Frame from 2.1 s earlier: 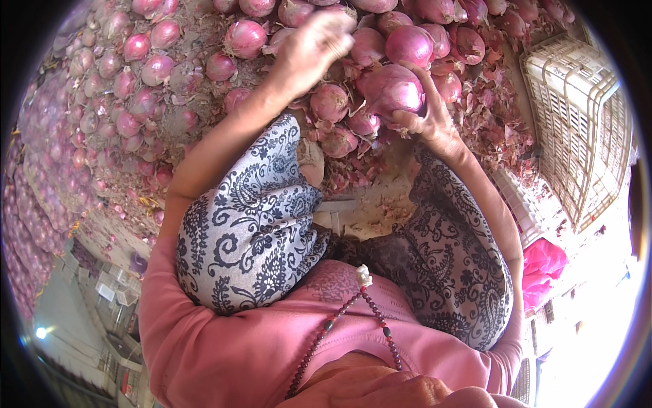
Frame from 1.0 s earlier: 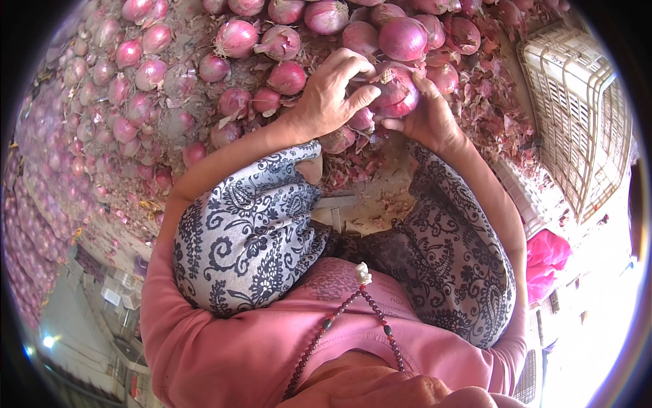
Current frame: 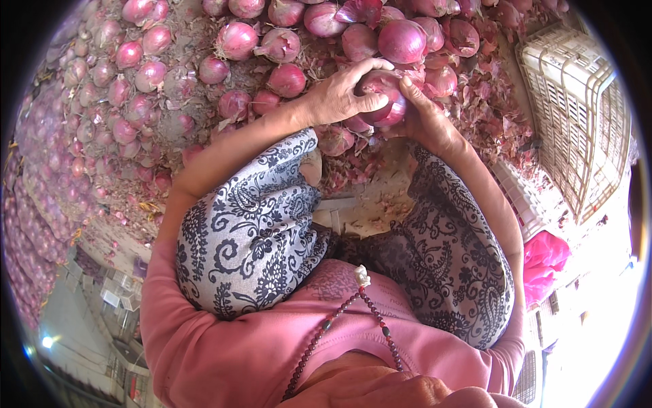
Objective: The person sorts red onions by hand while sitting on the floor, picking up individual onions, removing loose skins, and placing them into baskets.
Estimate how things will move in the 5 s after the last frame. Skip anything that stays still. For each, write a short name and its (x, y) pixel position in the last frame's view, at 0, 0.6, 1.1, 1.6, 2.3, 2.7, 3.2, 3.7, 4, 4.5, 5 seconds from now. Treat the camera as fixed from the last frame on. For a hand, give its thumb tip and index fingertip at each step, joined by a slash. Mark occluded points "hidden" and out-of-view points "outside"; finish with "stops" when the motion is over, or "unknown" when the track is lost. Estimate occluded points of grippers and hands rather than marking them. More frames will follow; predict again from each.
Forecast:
large red onion: (382, 98) (367, 68) (364, 69) (350, 71) hidden hidden hidden hidden hidden hidden hidden
dusty red onion: (327, 103) (327, 103) (327, 103) (327, 103) (326, 102) (341, 85) (383, 85) (380, 94) (381, 99) (380, 101) (386, 95)
left hand: (389, 99)/(393, 66) (377, 86)/(356, 41) (378, 90)/(349, 44) (326, 40)/(359, 49) (328, 107)/(345, 77) (335, 106)/(347, 66) (376, 122)/(377, 53) (373, 105)/(377, 61) (366, 97)/(372, 62) (366, 96)/(376, 65) (380, 96)/(368, 78)
right hand: (404, 78)/(378, 80) (387, 94)/(385, 68) (389, 98)/(391, 66) (402, 88)/(391, 78) (416, 72)/(411, 57) (401, 91)/(396, 74) (384, 105)/(399, 62) (379, 113)/(387, 60) (380, 120)/(384, 67) (374, 122)/(383, 71) (377, 116)/(391, 67)

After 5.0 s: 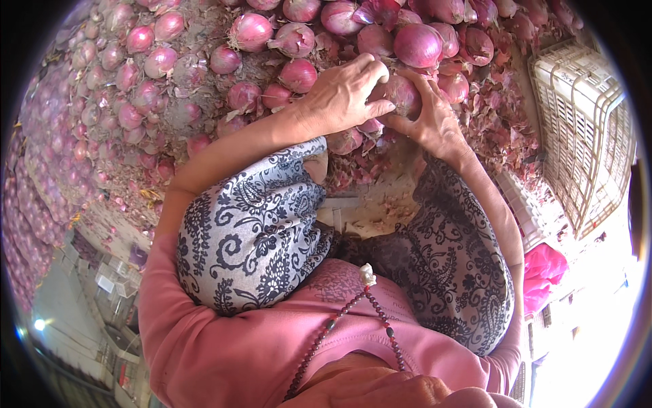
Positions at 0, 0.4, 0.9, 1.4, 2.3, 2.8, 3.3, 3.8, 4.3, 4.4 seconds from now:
dusty red onion: (398, 97) (399, 88) outside outside hidden hidden hidden hidden hidden hidden
red onion with pale papery skin: (252, 32) (252, 32) (258, 26) outside (399, 85) (395, 80) (396, 72) stops
left hand: (391, 98)/(381, 79) (399, 123)/(390, 115) (280, 28)/(239, 15) outside (386, 90)/(377, 80) (377, 79)/(371, 77) (377, 73)/(371, 69) (376, 69)/(371, 66) (377, 74)/(373, 70) (374, 70)/(370, 67)
right hand: (387, 117)/(403, 69) (403, 105)/(414, 63) (433, 77)/(424, 62) (429, 82)/(419, 71) (413, 78)/(415, 63) (421, 85)/(427, 81) (405, 95)/(420, 77) (405, 96)/(411, 81) (405, 94)/(407, 87) (402, 94)/(406, 89)

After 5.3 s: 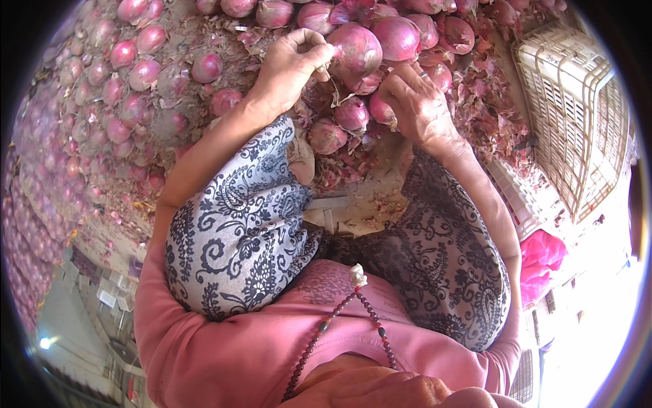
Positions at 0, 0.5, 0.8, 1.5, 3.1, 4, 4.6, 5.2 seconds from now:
red onion with pale papery skin: (354, 52) (353, 48) (384, 78) (389, 94) (393, 72) (389, 79) (386, 78) (393, 82)
left hand: (331, 49)/(329, 48) (336, 47)/(330, 47) (374, 80)/(372, 75) (366, 101)/(368, 91) (353, 94)/(356, 83) (366, 67)/(367, 57) (379, 75)/(372, 61) (359, 88)/(364, 69)
right hand: (390, 93)/(390, 90) (408, 74)/(408, 64) (395, 82)/(401, 59) (399, 92)/(381, 66) (422, 60)/(393, 55) (414, 65)/(391, 57) (408, 65)/(386, 56) (410, 76)/(397, 62)

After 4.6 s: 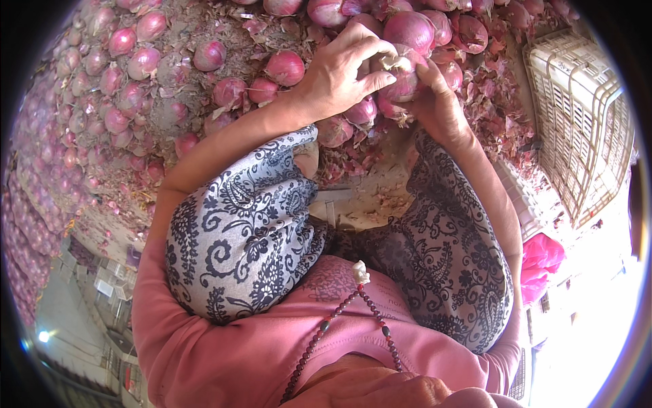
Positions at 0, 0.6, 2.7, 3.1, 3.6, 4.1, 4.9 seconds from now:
red onion with pale papery skin: (397, 73) (405, 78) outside stops
small red onion: (210, 55) (210, 55) (221, 44) outside outside stops
red onion with loose skin: hidden hidden hidden hidden hidden (187, 75) (319, 52)
left hand: (393, 71)/(387, 56) (370, 82)/(376, 63) (239, 49)/(211, 33) outside (192, 63)/(178, 49) (193, 92)/(182, 61) (289, 51)/(309, 30)
right hand: (423, 62)/(399, 51) (424, 74)/(410, 57) (408, 83)/(394, 75) (410, 85)/(399, 79) (415, 84)/(404, 77) (421, 88)/(410, 81) (397, 90)/(393, 75)

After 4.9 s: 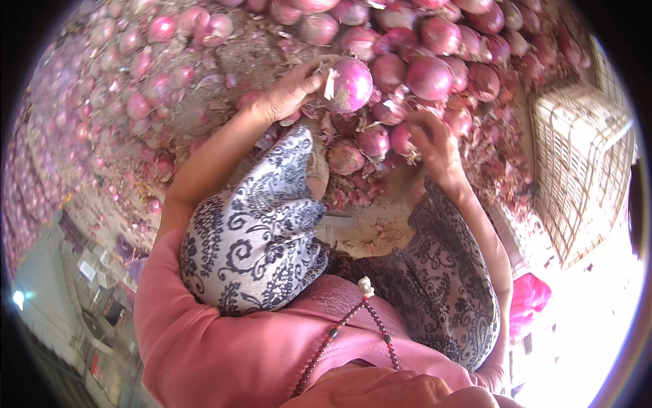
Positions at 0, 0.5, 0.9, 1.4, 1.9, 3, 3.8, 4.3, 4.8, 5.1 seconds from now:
red onion with loose skin: (347, 84) (409, 101) (411, 112) (417, 123) (420, 117) (428, 118) (615, 205) hidden hidden hidden
purplish red onion: (216, 29) (216, 29) (216, 29) (216, 29) (216, 29) (216, 29) (216, 29) (219, 26) outside outside
left hand: (323, 78)/(340, 60) (399, 106)/(392, 77) (399, 90)/(391, 81) (401, 86)/(402, 66) (382, 70)/(380, 68) (390, 102)/(394, 96) (292, 43)/(276, 28) (240, 23)/(203, 26) (305, 1)/outside outside
right hand: (411, 129)/(409, 115) (391, 132)/(441, 92) (414, 129)/(432, 97) (432, 132)/(424, 103) (432, 134)/(432, 97) (461, 126)/(427, 102) (604, 215)/(599, 176) (473, 130)/(466, 118) (461, 126)/(455, 115) (458, 128)/(452, 117)

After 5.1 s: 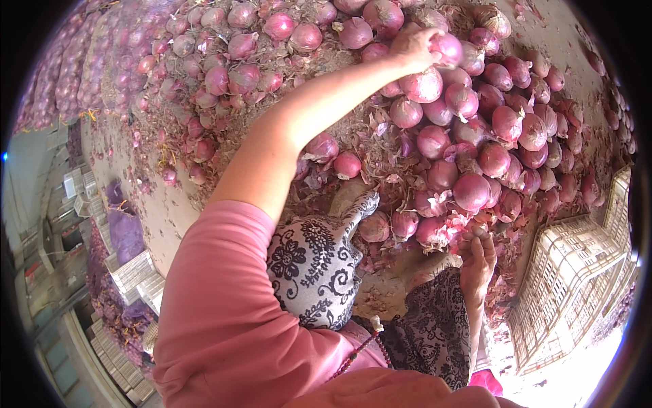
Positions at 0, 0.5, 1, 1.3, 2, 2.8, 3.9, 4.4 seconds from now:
pale red onion: (306, 38) (318, 42) (332, 48) (342, 62) (340, 57) stops
bright pink onion: (279, 26) (292, 38) (305, 52) (329, 95) (370, 106) stops
large red onion: hidden hidden hidden hidden (326, 25) (383, 94) (451, 217) (522, 185)
left hand: (441, 54)/(437, 35) (323, 30)/(307, 10) (317, 64)/(308, 41) (340, 71)/(326, 42) (331, 18)/(317, 5) (371, 80)/(384, 71) (446, 235)/(459, 194) (409, 123)/(409, 107)
right hand: (477, 239)/(476, 229) (478, 243)/(476, 234) (473, 238)/(471, 229) (472, 236)/(469, 228) (475, 238)/(471, 229) (466, 235)/(463, 225) (463, 230)/(470, 206) (531, 222)/(518, 192)

